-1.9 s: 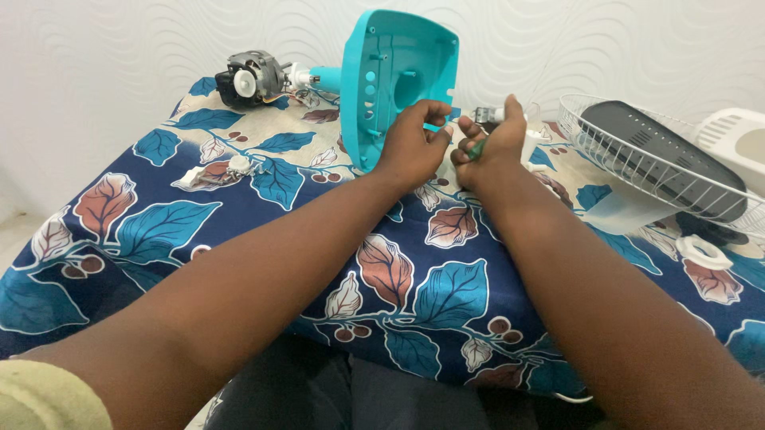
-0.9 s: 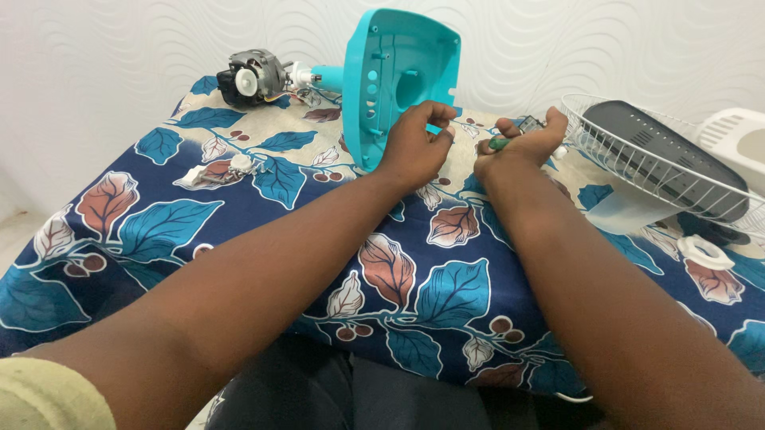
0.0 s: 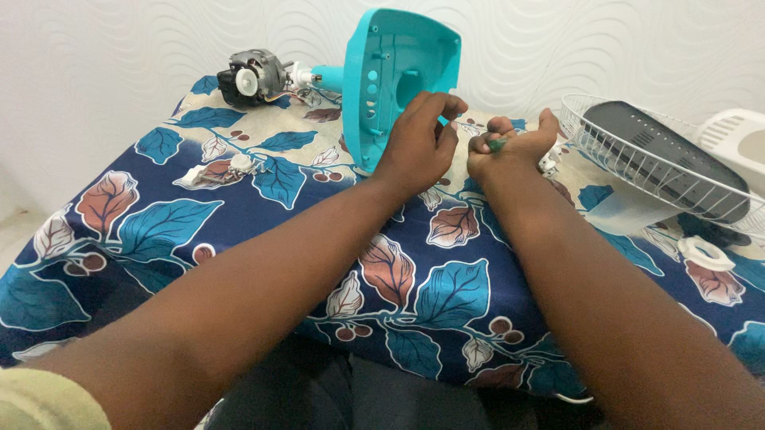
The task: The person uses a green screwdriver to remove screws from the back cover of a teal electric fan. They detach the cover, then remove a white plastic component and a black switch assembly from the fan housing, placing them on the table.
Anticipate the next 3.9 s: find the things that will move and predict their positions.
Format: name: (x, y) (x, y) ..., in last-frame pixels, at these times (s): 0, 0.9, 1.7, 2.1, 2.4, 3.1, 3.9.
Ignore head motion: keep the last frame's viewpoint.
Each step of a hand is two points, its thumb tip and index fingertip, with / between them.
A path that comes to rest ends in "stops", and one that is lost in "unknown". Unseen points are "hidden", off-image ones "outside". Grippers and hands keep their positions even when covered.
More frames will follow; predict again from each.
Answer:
teal fan stand with motor: (366, 86) (364, 84) (353, 68) (395, 74) (386, 73) stops
green screwdriver: (495, 145) (477, 150) (448, 178) (441, 186) (431, 135) (429, 137) (441, 180)
left hand: (447, 129)/(459, 109) (445, 117)/(459, 94) (427, 101)/(432, 51) (395, 87)/(375, 47) (397, 87)/(366, 68) (412, 87)/(390, 84) (330, 63)/(336, 85)
right hand: (553, 113)/(504, 121) (520, 95)/(507, 110) (435, 114)/(442, 116) (418, 130)/(421, 128) (405, 133)/(400, 126) (395, 142)/(401, 129) (407, 132)/(404, 116)

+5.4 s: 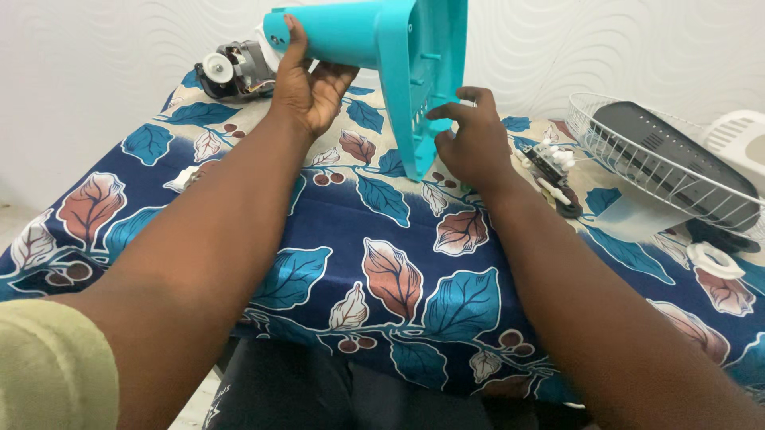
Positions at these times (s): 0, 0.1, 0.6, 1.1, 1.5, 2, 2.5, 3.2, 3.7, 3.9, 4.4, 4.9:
teal fan stand with motor: (371, 36) (372, 36) (371, 35) (383, 32) (402, 55) (432, 72) (442, 83) (420, 95) (434, 90) (436, 90) (438, 80) (444, 86)
green screwdriver: hidden hidden (453, 185) hidden hidden hidden hidden (445, 83) (406, 139) (411, 139) stops
left hand: (287, 24)/(325, 33) (292, 24)/(328, 32) (297, 27)/(326, 35) (303, 31)/(329, 39) (288, 32)/(330, 58) (344, 60)/(358, 78) (337, 72)/(352, 94) (343, 89)/(352, 100) (337, 84)/(345, 101) (320, 73)/(340, 92) (242, 47)/(311, 66) (252, 38)/(312, 79)
right hand: (447, 136)/(433, 118) (446, 128)/(435, 108) (406, 111)/(415, 113) (407, 127)/(429, 124) (439, 138)/(454, 124) (496, 65)/(498, 76) (479, 103)/(512, 100) (433, 83)/(425, 73) (402, 70)/(393, 97) (414, 71)/(410, 90) (427, 66)/(404, 87) (437, 66)/(416, 82)

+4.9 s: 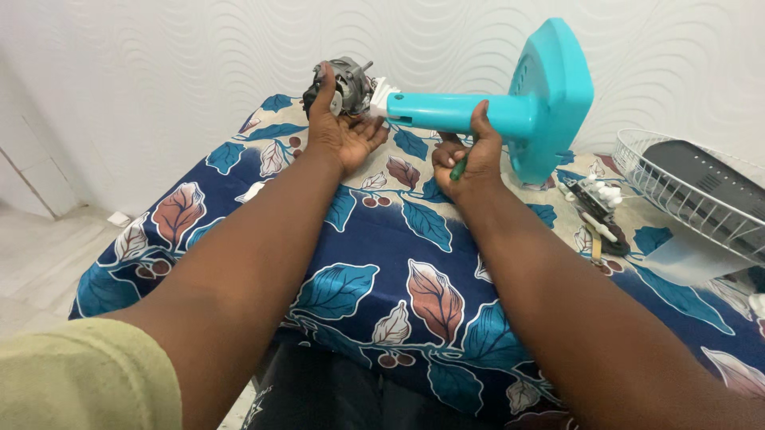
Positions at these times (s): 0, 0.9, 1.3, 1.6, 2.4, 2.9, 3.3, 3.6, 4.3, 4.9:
teal fan stand with motor: (495, 116) (536, 122) (535, 127) (533, 129) (529, 127) (525, 124) (527, 125) (540, 121) stops
green screwdriver: (459, 168) (491, 169) (486, 173) (484, 175) (486, 178) (487, 184) (483, 191) (481, 165) (479, 146) (450, 120)
left hand: (322, 70)/(367, 105) (357, 82)/(382, 104) (370, 87)/(379, 100) (381, 88)/(383, 111) (379, 98)/(372, 112) (371, 98)/(373, 124) (369, 98)/(370, 126) (370, 104)/(367, 104) (385, 101)/(381, 100) (406, 84)/(393, 95)
right hand: (490, 98)/(468, 111) (538, 108)/(510, 118) (535, 115)/(504, 127) (537, 117)/(500, 132) (529, 115)/(487, 134) (522, 137)/(504, 145) (528, 143)/(501, 150) (526, 107)/(500, 116) (528, 102)/(499, 130) (495, 105)/(472, 119)

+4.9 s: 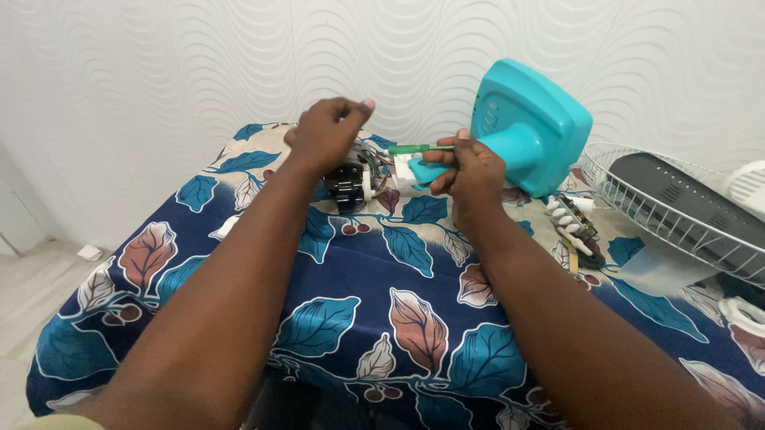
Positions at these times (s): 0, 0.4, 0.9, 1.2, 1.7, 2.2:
green screwdriver: (421, 148) (427, 141) (408, 127) (411, 122) stops
left hand: (376, 115)/(365, 125) (419, 134)/(408, 135) (408, 104)/(408, 103) (411, 97)/(418, 79) (416, 99)/(424, 87) (418, 101)/(424, 88)
right hand: (462, 132)/(442, 146) (459, 135)/(442, 148) (500, 149)/(469, 169) (498, 148)/(467, 170) (502, 161)/(483, 174) (475, 149)/(470, 158)

